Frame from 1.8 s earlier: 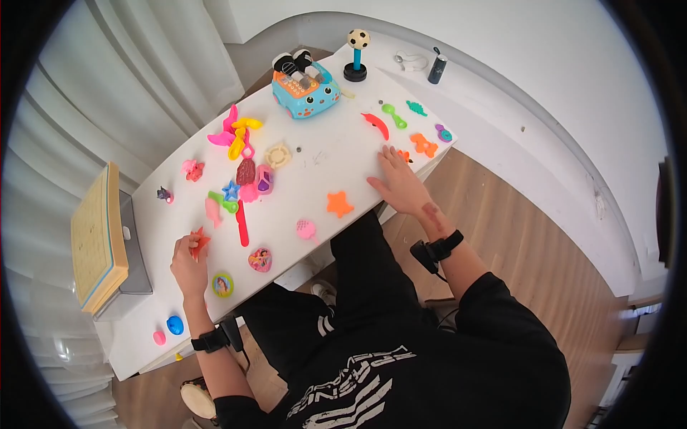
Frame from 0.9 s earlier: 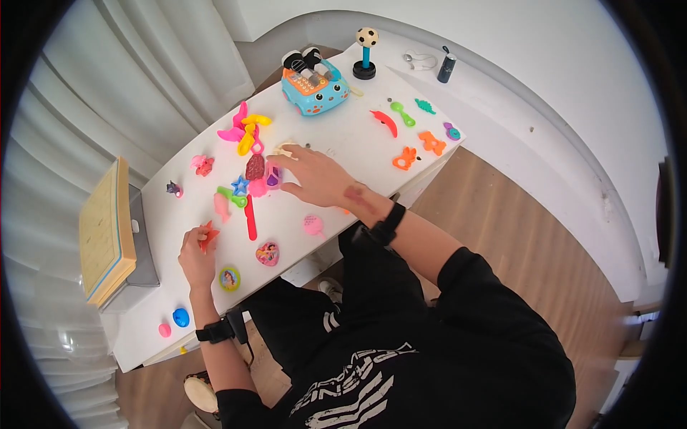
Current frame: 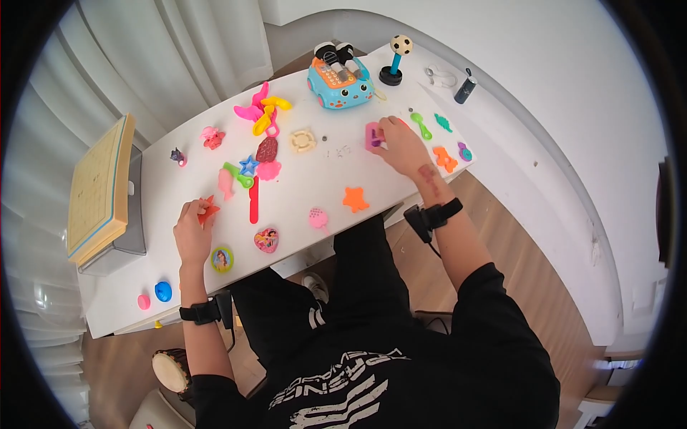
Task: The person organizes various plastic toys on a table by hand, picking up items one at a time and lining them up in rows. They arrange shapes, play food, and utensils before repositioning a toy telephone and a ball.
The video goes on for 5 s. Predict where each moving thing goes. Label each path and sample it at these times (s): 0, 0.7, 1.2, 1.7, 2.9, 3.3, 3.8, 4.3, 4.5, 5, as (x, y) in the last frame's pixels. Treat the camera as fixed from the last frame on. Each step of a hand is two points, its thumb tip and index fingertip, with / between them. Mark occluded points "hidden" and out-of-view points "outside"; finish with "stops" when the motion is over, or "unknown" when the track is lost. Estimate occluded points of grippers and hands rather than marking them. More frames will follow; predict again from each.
cream plastic ring: (303, 140) (301, 141) (333, 156) (344, 147) stops
right hand: (372, 148)/(378, 134) (296, 161)/(296, 138) (334, 175)/(336, 165) (340, 172)/(344, 150) (375, 146)/(378, 123) (349, 182)/(359, 152) (404, 181)/(422, 160) (401, 174)/(417, 153) (402, 172)/(414, 149) (367, 152)/(368, 125)

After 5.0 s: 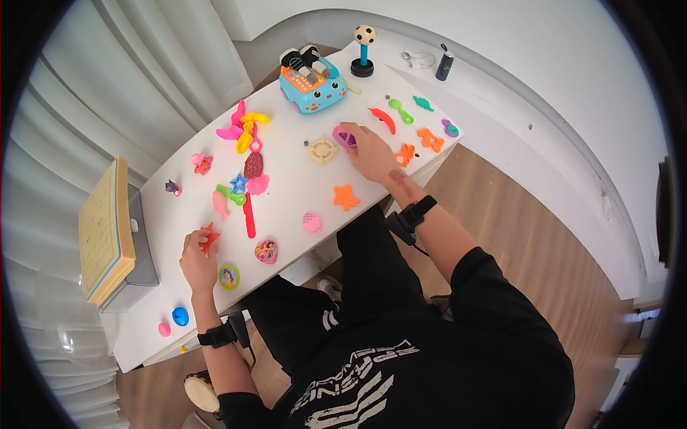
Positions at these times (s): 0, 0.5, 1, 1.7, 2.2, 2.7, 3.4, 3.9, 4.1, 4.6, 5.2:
cream plastic ring: (322, 149) (322, 149) (322, 149) (322, 149) (302, 165) stops
red toy chili pepper: (384, 118) (379, 115) (371, 124) stops
orange plastic star: (346, 196) (346, 196) (346, 196) (346, 196) (346, 196) (346, 196) (341, 200) (340, 196) (338, 197) (367, 177) (368, 178)
right hand: (347, 148)/(344, 122) (373, 120)/(385, 104) (369, 137)/(376, 120) (338, 150)/(338, 126) (304, 193)/(304, 178) (325, 192)/(323, 175) (336, 208)/(334, 191) (339, 199)/(336, 179) (343, 210)/(335, 196) (371, 191)/(367, 179) (305, 192)/(301, 170)

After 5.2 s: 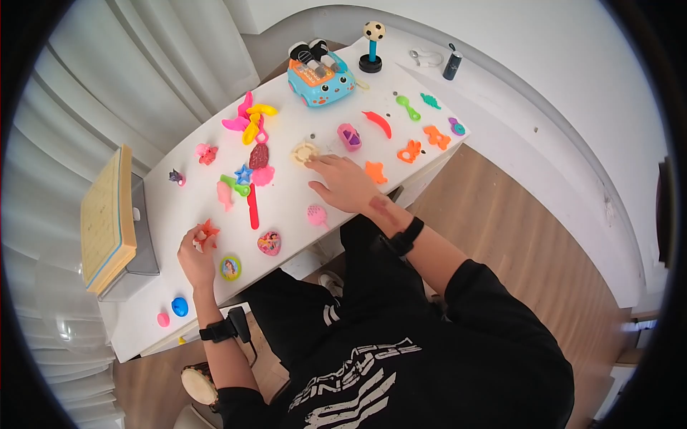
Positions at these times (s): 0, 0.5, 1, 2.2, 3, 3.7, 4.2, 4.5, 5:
orange-red toy flower: (205, 235) (204, 239) (200, 224) (242, 241) (253, 267) (262, 267) (262, 263) (273, 248) (303, 214)
cream plastic ring: (306, 152) (301, 155) (301, 155) (301, 155) (301, 155) (296, 157) (282, 160) stops
pink dotted toy lollipop: (317, 214) (317, 214) (314, 215) (332, 198) stops
left hand: (209, 237)/(200, 226) (204, 236)/(195, 231) (205, 220)/(196, 220) (245, 245)/(231, 242) (257, 271)/(242, 266) (265, 272)/(251, 264) (268, 267)/(251, 258) (278, 251)/(262, 243) (307, 226)/(288, 206)
right hand: (311, 184)/(307, 163) (313, 193)/(307, 170) (323, 227)/(311, 206) (333, 214)/(327, 191) (319, 199)/(317, 169) (309, 182)/(308, 150) (305, 195)/(293, 160) (288, 255)/(264, 222) (311, 218)/(287, 194)

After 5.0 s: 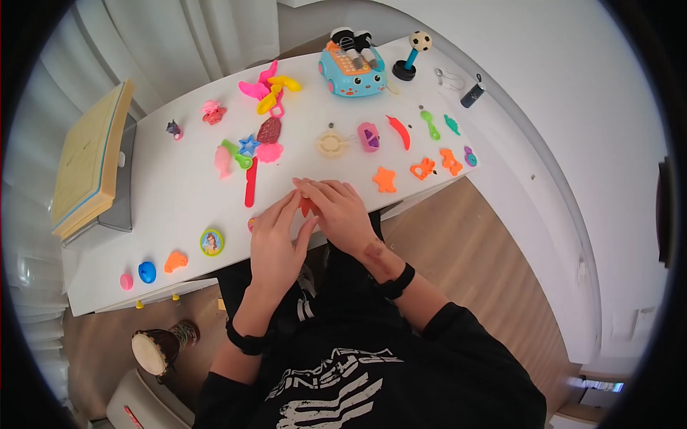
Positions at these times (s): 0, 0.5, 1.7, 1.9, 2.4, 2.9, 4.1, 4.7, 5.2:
pink and purple toy basket: (368, 136) (368, 136) (366, 134) (368, 135) (379, 135) (389, 129) (417, 135) stops
left hand: (312, 220)/(298, 193) (220, 226)/(210, 207) (189, 246)/(188, 243) (276, 297)/(269, 301) (252, 306)/(248, 300) (227, 240)/(226, 238) (245, 217)/(233, 203) unknown
right hand: (315, 210)/(299, 180) (307, 210)/(306, 174) (353, 149)/(357, 133) (365, 146)/(366, 131) (379, 138)/(381, 130) (396, 128)/(389, 123) (422, 141)/(425, 125) (418, 143)/(423, 124) (416, 141)/(421, 124)

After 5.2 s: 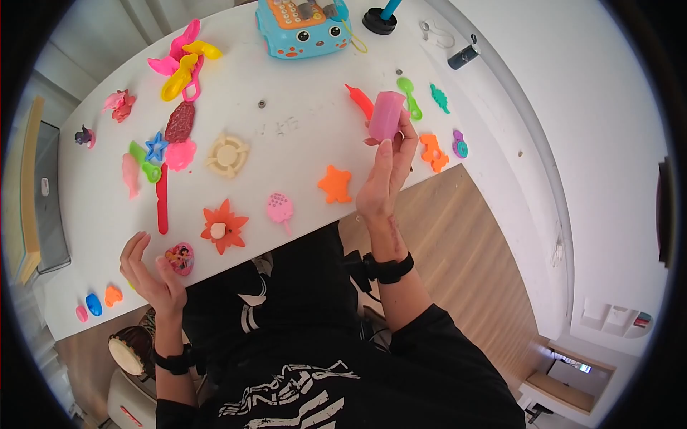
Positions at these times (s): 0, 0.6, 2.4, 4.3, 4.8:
pink and purple toy basket: (386, 116) (378, 112) (364, 123) (364, 126) (367, 136)
right hand: (386, 138)/(398, 107) (375, 135)/(393, 105) (357, 147)/(375, 111) (355, 147)/(374, 114) (351, 143)/(370, 124)

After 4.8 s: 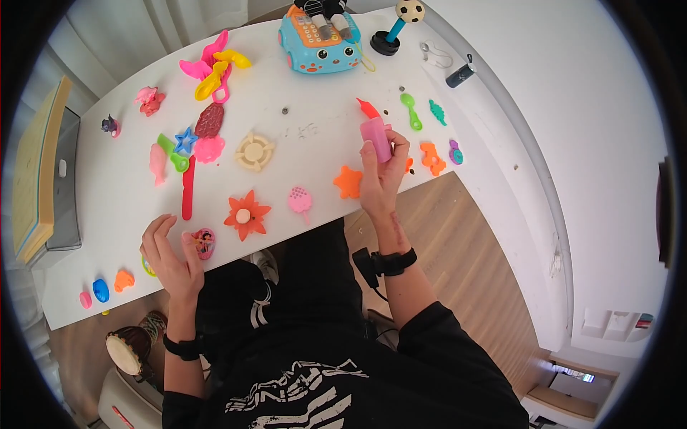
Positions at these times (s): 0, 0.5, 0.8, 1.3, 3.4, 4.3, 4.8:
right hand: (363, 145)/(378, 130) (366, 143)/(391, 118) (360, 144)/(389, 120) (355, 146)/(388, 131) stops

